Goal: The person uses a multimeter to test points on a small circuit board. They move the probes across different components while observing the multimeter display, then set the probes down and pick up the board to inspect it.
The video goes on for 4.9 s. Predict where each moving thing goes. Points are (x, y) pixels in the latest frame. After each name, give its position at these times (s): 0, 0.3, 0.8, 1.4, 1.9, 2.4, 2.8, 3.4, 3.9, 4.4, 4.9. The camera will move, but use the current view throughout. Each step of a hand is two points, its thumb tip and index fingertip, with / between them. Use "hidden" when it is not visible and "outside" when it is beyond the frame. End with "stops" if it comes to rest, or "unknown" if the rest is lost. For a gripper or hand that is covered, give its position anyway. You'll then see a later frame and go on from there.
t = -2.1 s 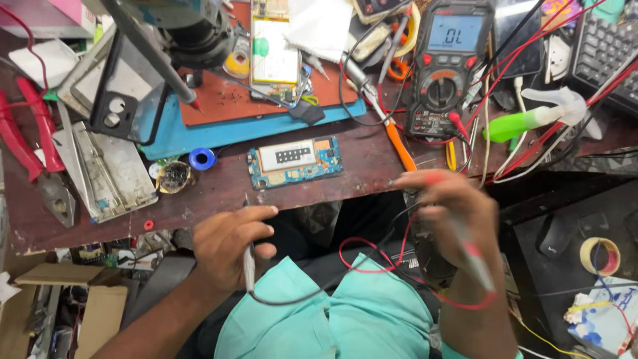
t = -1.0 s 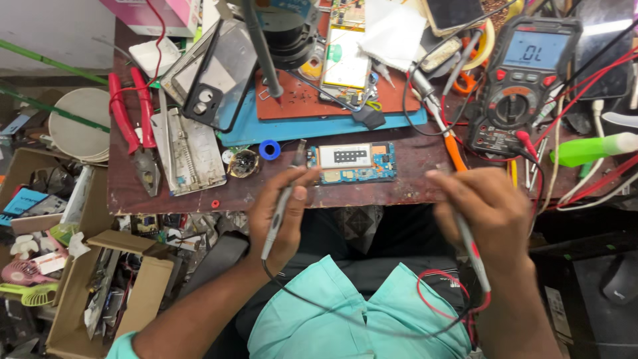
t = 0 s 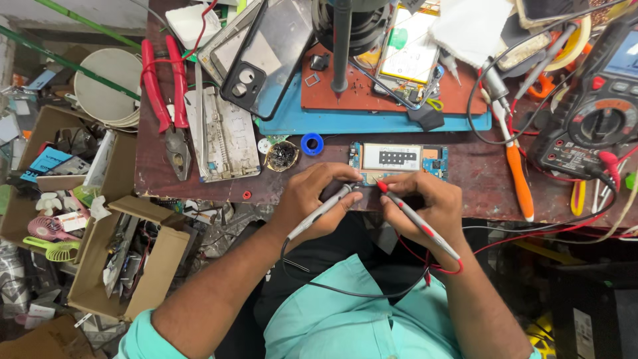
grey multimeter probe with black lead: (319, 212) (321, 211) (322, 209) (316, 204) (322, 198) (379, 202) (381, 184) (388, 187) (380, 185) (383, 182) (386, 183)
grey and red multimeter probe with red lead: (418, 220) (420, 224) (418, 222) (413, 221) (425, 215) (492, 204) (487, 215) (485, 214) (479, 213) (483, 214) (486, 215)
left hand: (357, 197)/(354, 177) (362, 197)/(356, 173) (362, 195)/(353, 172) (359, 187)/(348, 167) (360, 185)/(352, 164) (423, 193)/(423, 167) (424, 195)/(415, 179) stops
right hand: (386, 197)/(396, 190) (387, 203)/(396, 198) (387, 205)/(394, 198) (383, 202)/(389, 191) (397, 198)/(404, 187) (457, 181)/(465, 179) (450, 198)/(460, 192) stops

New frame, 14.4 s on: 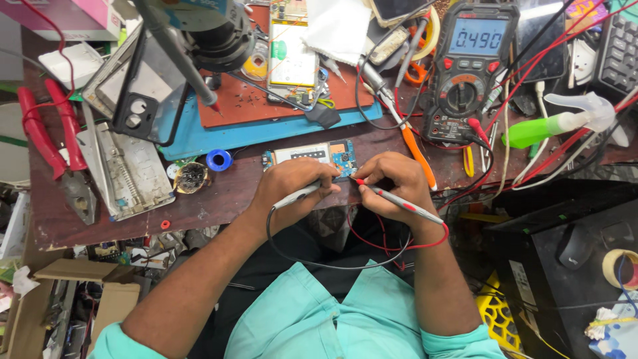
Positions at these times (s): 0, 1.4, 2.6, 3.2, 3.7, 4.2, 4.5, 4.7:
grey and red multimeter probe with red lead: (400, 202) (406, 199) (407, 198) (406, 198) (406, 198) (406, 191) stops
right hand: (366, 191)/(372, 185) (368, 179)/(379, 175) (370, 182)/(380, 179) (369, 183)/(379, 181) (369, 182)/(379, 180) (367, 171)/(375, 169) stops

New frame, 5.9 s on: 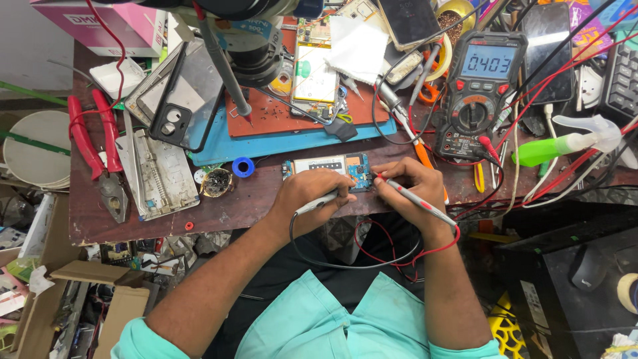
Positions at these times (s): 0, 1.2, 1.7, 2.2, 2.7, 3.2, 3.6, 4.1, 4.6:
grey and red multimeter probe with red lead: (416, 199) (406, 194) (416, 198) (412, 192) (406, 188) stops
right hand: (378, 180)/(385, 178) (370, 174)/(376, 160) (382, 175)/(388, 163) (379, 176)/(387, 172) (385, 176)/(388, 171) (385, 175)/(388, 171) (384, 175)/(388, 172) (385, 174)/(389, 170) (388, 172)/(391, 167)

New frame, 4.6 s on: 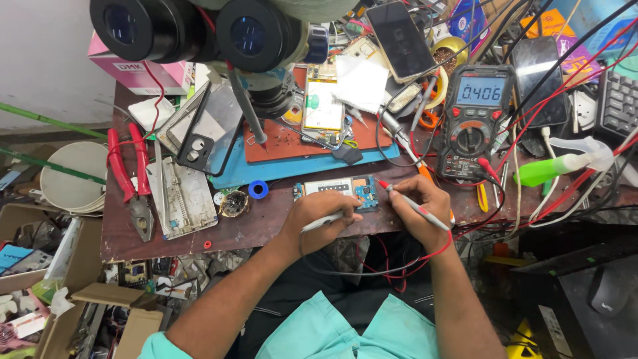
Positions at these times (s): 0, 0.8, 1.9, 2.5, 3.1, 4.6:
grey multimeter probe with black lead: (324, 220) (269, 239) (268, 222) (274, 224) (274, 223) (263, 212)
grey and red multimeter probe with red lead: (415, 206) (398, 201) (366, 228) (363, 231) (363, 231) (369, 221)
left hand: (357, 218)/(348, 210) (294, 208)/(292, 179) (294, 216)/(297, 210) (297, 217)/(299, 211) (297, 217)/(299, 211) (290, 197)/(294, 187)
right hand: (395, 194)/(397, 189) (380, 191)/(376, 179) (343, 226)/(346, 221) (339, 228)/(342, 222) (339, 228)/(341, 223) (343, 212)/(342, 203)

